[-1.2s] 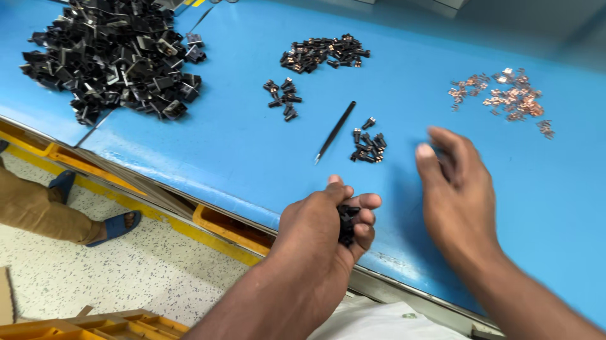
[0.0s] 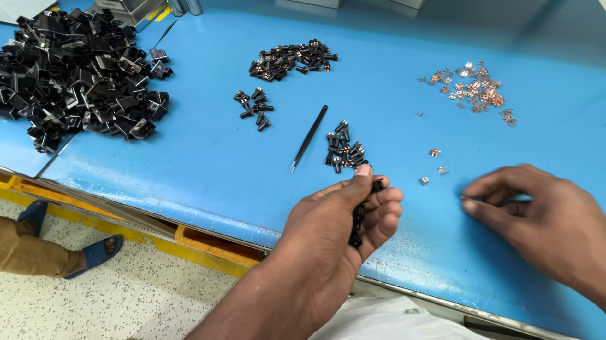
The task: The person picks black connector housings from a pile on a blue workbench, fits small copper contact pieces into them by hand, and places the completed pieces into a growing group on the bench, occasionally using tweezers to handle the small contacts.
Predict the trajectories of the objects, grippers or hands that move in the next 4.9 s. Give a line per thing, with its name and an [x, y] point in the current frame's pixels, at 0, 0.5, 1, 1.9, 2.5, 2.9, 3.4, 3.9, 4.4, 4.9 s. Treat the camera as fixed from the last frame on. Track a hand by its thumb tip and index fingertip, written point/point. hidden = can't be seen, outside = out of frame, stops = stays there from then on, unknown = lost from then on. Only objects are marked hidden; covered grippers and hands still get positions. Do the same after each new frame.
handful of black connector housings: [357, 225] [369, 238] [379, 243] [357, 238] [342, 226] [372, 219] [383, 231] [376, 230] [369, 228] [375, 228]
black connector housing: [378, 185] [397, 191] [428, 191] [410, 193] [400, 194] stops
black connector housing: hidden hidden hidden hidden hidden hidden [426, 180] [413, 194] [417, 187] hidden
small copper contact: [464, 197] [482, 204] [475, 175] hidden hidden hidden hidden hidden hidden hidden
small copper contact: hidden [466, 204] [466, 204] hidden hidden [465, 206] [429, 179] hidden hidden hidden
small copper contact: [424, 179] [424, 179] [424, 179] [424, 179] [424, 179] [424, 179] [424, 179] [424, 179] [437, 172] [451, 165]
left hand: [361, 165]/[380, 191] [382, 174]/[394, 198] [411, 179]/[419, 192] [405, 215]/[415, 227] [329, 205]/[348, 199] [374, 178]/[393, 187] [408, 170]/[424, 191] [401, 181]/[405, 213] [369, 171]/[393, 194] [397, 179]/[415, 178]
right hand: [481, 206]/[483, 195] [488, 207]/[494, 193] [491, 173]/[471, 172] [429, 218]/[423, 216] [455, 190]/[461, 189] [471, 213]/[473, 204] [461, 177]/[440, 182] [432, 185]/[426, 186] [429, 184]/[432, 173] [468, 154]/[443, 161]

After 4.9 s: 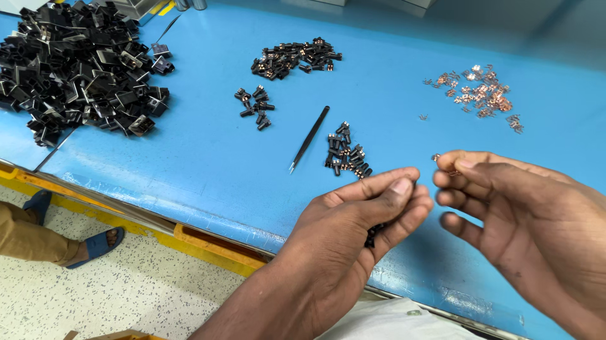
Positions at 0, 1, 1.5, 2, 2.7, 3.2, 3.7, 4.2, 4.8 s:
handful of black connector housings: [373, 234] [369, 247] [368, 238] [366, 243] [356, 228] [375, 218] [372, 221] [385, 236] [374, 247]
black connector housing: hidden [432, 197] [431, 190] [426, 204] [419, 221] stops
black connector housing: hidden hidden hidden hidden hidden hidden [385, 208] [418, 194] [422, 205]
small copper contact: [454, 173] [426, 189] [434, 184] hidden hidden hidden hidden hidden hidden
small copper contact: hidden hidden hidden hidden [439, 172] [435, 182] [430, 195] [446, 192] hidden
left hand: [397, 186]/[416, 184] [411, 203]/[423, 200] [410, 193]/[423, 189] [403, 200]/[416, 195] [360, 185]/[387, 205] [372, 183]/[394, 194] [375, 179]/[396, 199] [402, 184]/[420, 199] [408, 194]/[422, 212]
right hand: [472, 162]/[446, 167] [447, 177]/[418, 176] [451, 167]/[424, 179] [433, 188]/[411, 181] [448, 182]/[454, 181] [462, 183]/[445, 190] [453, 189]/[432, 196] [468, 183]/[439, 191] [441, 194]/[415, 204]

